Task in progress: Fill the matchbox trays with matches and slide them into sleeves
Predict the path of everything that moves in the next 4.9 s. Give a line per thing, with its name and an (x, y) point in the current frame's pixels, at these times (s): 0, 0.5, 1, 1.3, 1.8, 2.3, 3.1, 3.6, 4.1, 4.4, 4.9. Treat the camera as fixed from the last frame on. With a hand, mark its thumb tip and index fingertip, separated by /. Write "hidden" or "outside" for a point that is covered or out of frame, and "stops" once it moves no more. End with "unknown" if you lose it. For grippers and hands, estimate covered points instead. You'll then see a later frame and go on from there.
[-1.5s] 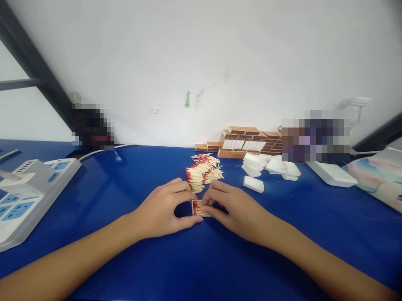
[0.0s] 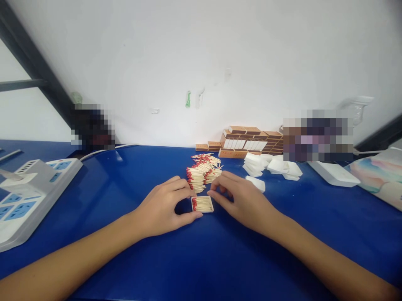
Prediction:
small bunch of red-tipped matches: hidden hidden (211, 185) (212, 187) (213, 187) (214, 185) (203, 203) (204, 206) hidden hidden hidden
right hand: (213, 191)/(215, 193) (217, 184)/(216, 184) (218, 183)/(219, 186) (220, 186)/(221, 188) (222, 184)/(224, 188) (223, 183)/(224, 187) (210, 204)/(210, 206) (209, 204)/(209, 208) (234, 170)/(235, 174) (277, 147)/(279, 151) (292, 123)/(298, 127)

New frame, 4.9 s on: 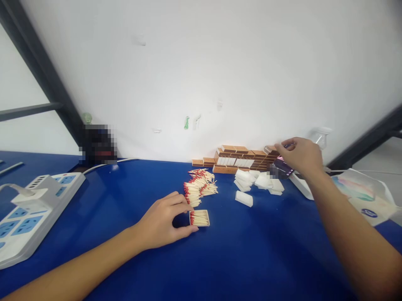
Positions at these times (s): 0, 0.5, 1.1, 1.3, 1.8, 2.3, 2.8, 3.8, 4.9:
white matchbox tray full of matches: (199, 217) (199, 219) (197, 204) (197, 204) (197, 202) (196, 205) hidden hidden hidden
brown matchbox sleeve: (276, 148) (274, 148) (214, 195) (213, 194) (213, 198) (207, 201) (200, 219) (193, 157) (200, 160)
left hand: (197, 229)/(197, 214) (197, 229)/(197, 214) (194, 214)/(191, 201) (194, 213)/(193, 201) (194, 210)/(193, 197) (196, 218)/(196, 199) (202, 241)/(201, 209) (194, 163)/(190, 159) (196, 201)/(198, 197)
right hand: (274, 147)/(279, 150) (264, 147)/(278, 153) (210, 205)/(219, 193) (209, 205)/(217, 195) (218, 194)/(220, 206) (216, 201)/(207, 190) (202, 227)/(194, 201) (213, 206)/(205, 200) (241, 201)/(243, 197)

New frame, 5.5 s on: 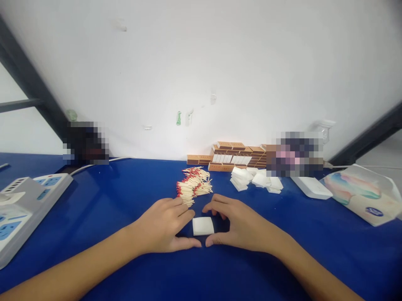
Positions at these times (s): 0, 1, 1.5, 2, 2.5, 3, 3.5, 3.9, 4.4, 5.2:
white matchbox tray: (203, 226) (198, 222) (196, 228) (197, 229) (196, 224) (196, 221) (196, 222) (196, 224) (197, 225) (194, 218)
left hand: (200, 244)/(194, 218) (195, 232)/(188, 221) (194, 237)/(190, 223) (194, 239)/(191, 224) (193, 232)/(188, 218) (193, 231)/(189, 217) (194, 232)/(189, 218) (195, 233)/(190, 219) (195, 234)/(189, 220) (193, 230)/(188, 217)
right hand: (206, 246)/(203, 217) (206, 235)/(206, 218) (211, 199)/(211, 199) (201, 195)/(205, 194) (203, 196)/(207, 197) (209, 201)/(214, 197) (219, 197)/(221, 200) (219, 190)/(220, 194) (207, 203)/(207, 199) (208, 200)/(213, 202)

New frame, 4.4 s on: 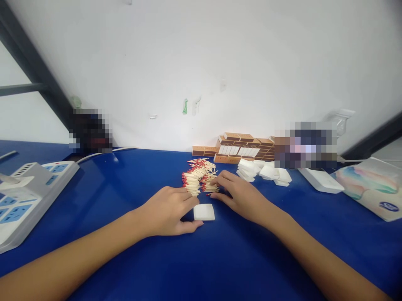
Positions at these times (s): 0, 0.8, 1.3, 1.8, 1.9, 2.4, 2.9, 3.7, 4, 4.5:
white matchbox tray: (204, 212) (202, 208) (203, 212) (203, 211) (203, 212) (204, 205) (203, 202) (204, 206) stops
small bunch of red-tipped matches: (211, 189) (210, 189) (211, 190) (211, 190) (211, 190) (216, 187) (217, 184) (205, 204) (205, 207) (204, 207)
left hand: (201, 222)/(195, 209) (199, 218)/(194, 206) (198, 222)/(194, 209) (197, 224)/(191, 210) (197, 224)/(190, 211) (197, 215)/(196, 202) (196, 210)/(195, 199) (197, 214)/(194, 204) stops
right hand: (213, 193)/(213, 189) (214, 190)/(219, 192) (214, 189)/(220, 192) (216, 190)/(219, 193) (216, 189)/(220, 193) (221, 185)/(224, 189) (223, 183)/(225, 187) (210, 205)/(212, 205) (209, 206)/(209, 208) (214, 204)/(213, 209)

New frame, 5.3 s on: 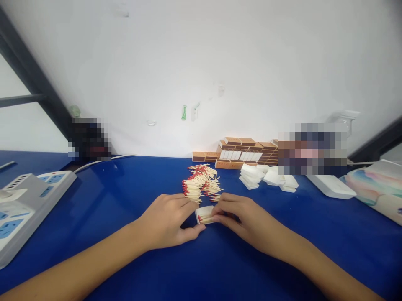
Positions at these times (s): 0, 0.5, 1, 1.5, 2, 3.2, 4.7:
small bunch of red-tipped matches: (219, 199) (219, 199) (219, 199) (219, 199) (218, 201) (212, 204) (208, 215)
right hand: (215, 216)/(214, 222) (215, 216)/(219, 220) (213, 219)/(209, 222) (228, 193)/(226, 193) (221, 199)/(225, 204) (220, 202)/(221, 208) (215, 214)/(216, 218)

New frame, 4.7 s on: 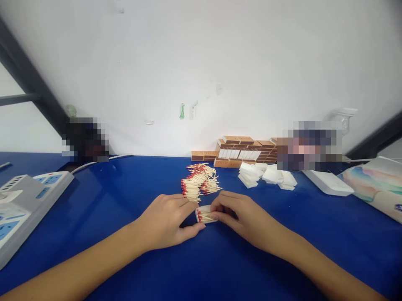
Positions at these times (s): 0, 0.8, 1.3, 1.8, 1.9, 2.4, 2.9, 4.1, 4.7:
white matchbox tray: (207, 214) (207, 214) (208, 216) (208, 217) (208, 217) (210, 220) stops
small bunch of red-tipped matches: hidden hidden hidden hidden hidden (210, 188) (208, 190) (216, 197) (220, 198)
left hand: (202, 224)/(198, 211) (203, 224)/(199, 210) (204, 227)/(200, 212) (204, 228)/(200, 213) (204, 228)/(200, 214) (205, 232)/(200, 215) stops
right hand: (214, 213)/(215, 217) (217, 206)/(220, 213) (212, 215)/(209, 219) (213, 215)/(214, 221) (214, 215)/(216, 221) (220, 196)/(221, 199) (215, 192)/(212, 192) (222, 195)/(227, 200) (234, 195)/(236, 199)

